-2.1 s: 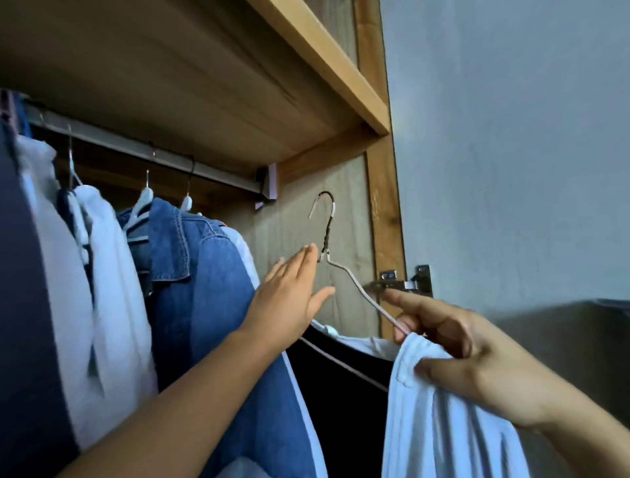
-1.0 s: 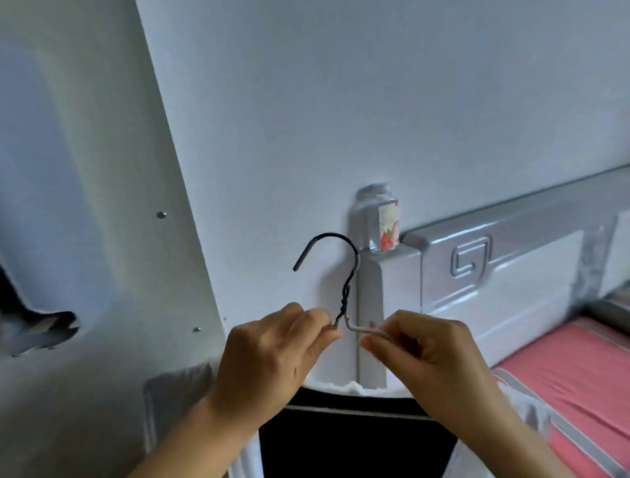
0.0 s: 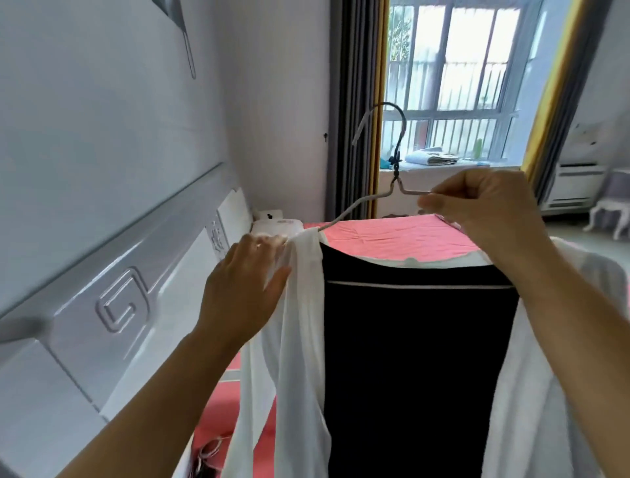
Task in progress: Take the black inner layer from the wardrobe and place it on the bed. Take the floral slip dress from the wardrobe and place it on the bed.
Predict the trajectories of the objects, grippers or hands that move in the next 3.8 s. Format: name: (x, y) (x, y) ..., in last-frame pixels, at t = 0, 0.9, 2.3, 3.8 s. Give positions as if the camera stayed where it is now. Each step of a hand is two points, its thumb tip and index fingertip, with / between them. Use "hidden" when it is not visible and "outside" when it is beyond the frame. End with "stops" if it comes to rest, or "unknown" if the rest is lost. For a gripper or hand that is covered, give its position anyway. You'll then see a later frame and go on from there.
black inner layer with white shirt on hanger: (413, 365) (400, 303) (394, 324) hidden
left hand: (289, 264)/(282, 240) (361, 289)/(359, 284) (375, 306)/(369, 304) unknown
right hand: (412, 197)/(426, 197) (405, 271)/(409, 267) (388, 307)/(387, 302) unknown

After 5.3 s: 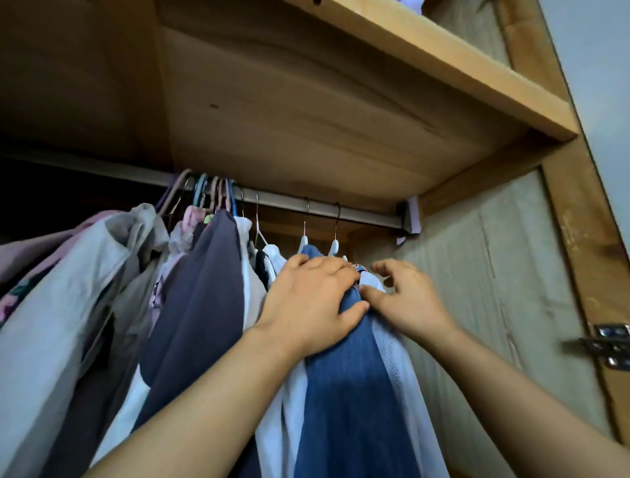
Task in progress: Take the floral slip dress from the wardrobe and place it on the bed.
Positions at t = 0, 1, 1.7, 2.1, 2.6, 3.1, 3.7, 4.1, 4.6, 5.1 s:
floral slip dress with pale shirt on hanger: (404, 389) (397, 346) outside hidden hidden hidden hidden hidden hidden hidden
left hand: (369, 301)/(355, 281) (343, 301)/(330, 304) (497, 359)/(462, 313) outside unknown
right hand: (358, 284)/(366, 268) (426, 279)/(436, 293) outside unknown

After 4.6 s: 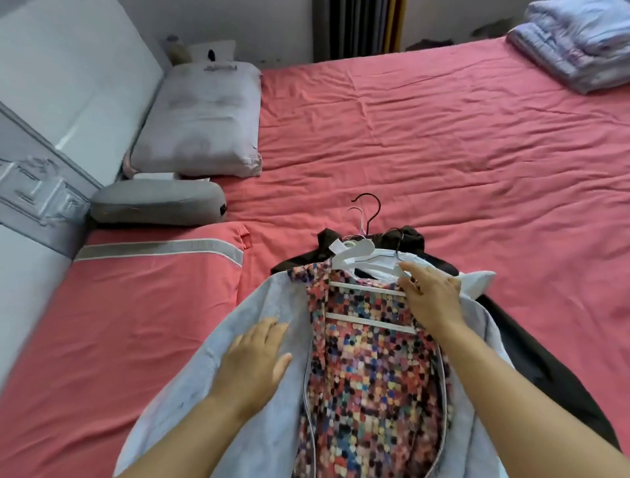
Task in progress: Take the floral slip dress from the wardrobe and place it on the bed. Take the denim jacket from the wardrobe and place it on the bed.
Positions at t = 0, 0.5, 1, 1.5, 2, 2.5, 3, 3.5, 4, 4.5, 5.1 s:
floral slip dress with pale shirt on hanger: (366, 384) (359, 413) stops
left hand: (290, 369)/(284, 338) (279, 366)/(272, 339) outside unknown
right hand: (403, 274)/(398, 260) (350, 310)/(356, 292) outside unknown

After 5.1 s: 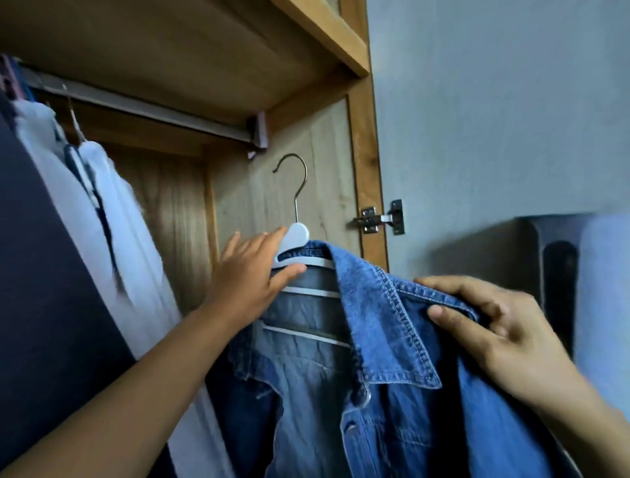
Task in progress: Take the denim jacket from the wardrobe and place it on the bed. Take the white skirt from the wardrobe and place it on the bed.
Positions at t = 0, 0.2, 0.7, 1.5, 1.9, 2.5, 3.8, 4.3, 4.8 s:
blue denim jacket on hanger: (369, 384) outside outside hidden hidden hidden hidden hidden hidden
left hand: (305, 264)/(283, 236) (391, 332)/(350, 301) outside unknown
right hand: (425, 315)/(406, 295) (589, 444)/(551, 409) unknown

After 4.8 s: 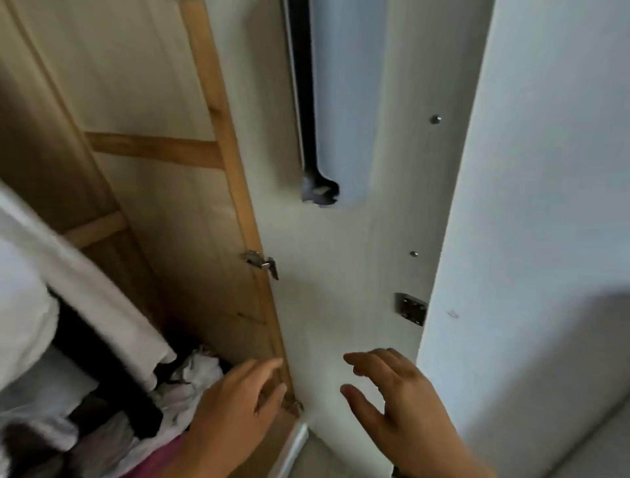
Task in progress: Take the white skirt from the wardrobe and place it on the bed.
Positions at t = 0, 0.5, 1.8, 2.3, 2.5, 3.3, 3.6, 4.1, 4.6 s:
white skirt on wire hanger: (89, 286) (89, 286) (89, 286) (89, 286) outside outside outside outside (170, 148)
left hand: (289, 373)/(289, 341) (100, 294)/(87, 268) unknown
right hand: (340, 387)/(338, 361) (139, 282)/(133, 249) outside outside outside outside outside outside (137, 10)/outside

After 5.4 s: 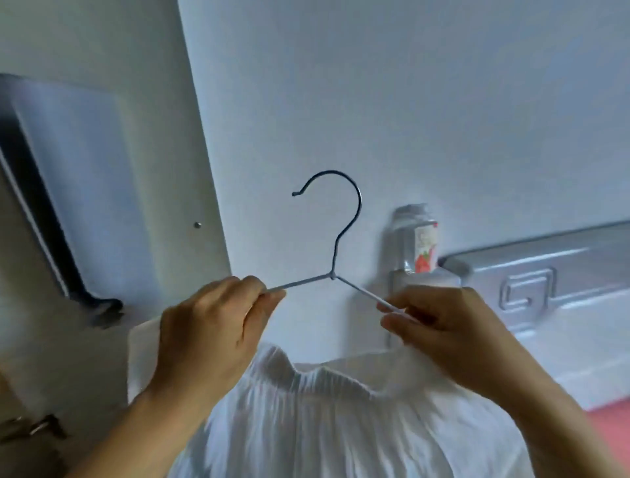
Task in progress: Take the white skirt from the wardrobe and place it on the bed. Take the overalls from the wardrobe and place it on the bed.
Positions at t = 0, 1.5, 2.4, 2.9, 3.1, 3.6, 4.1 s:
white skirt on wire hanger: (340, 429) hidden outside outside outside outside hidden
left hand: (275, 286)/(249, 314) outside outside outside outside outside outside

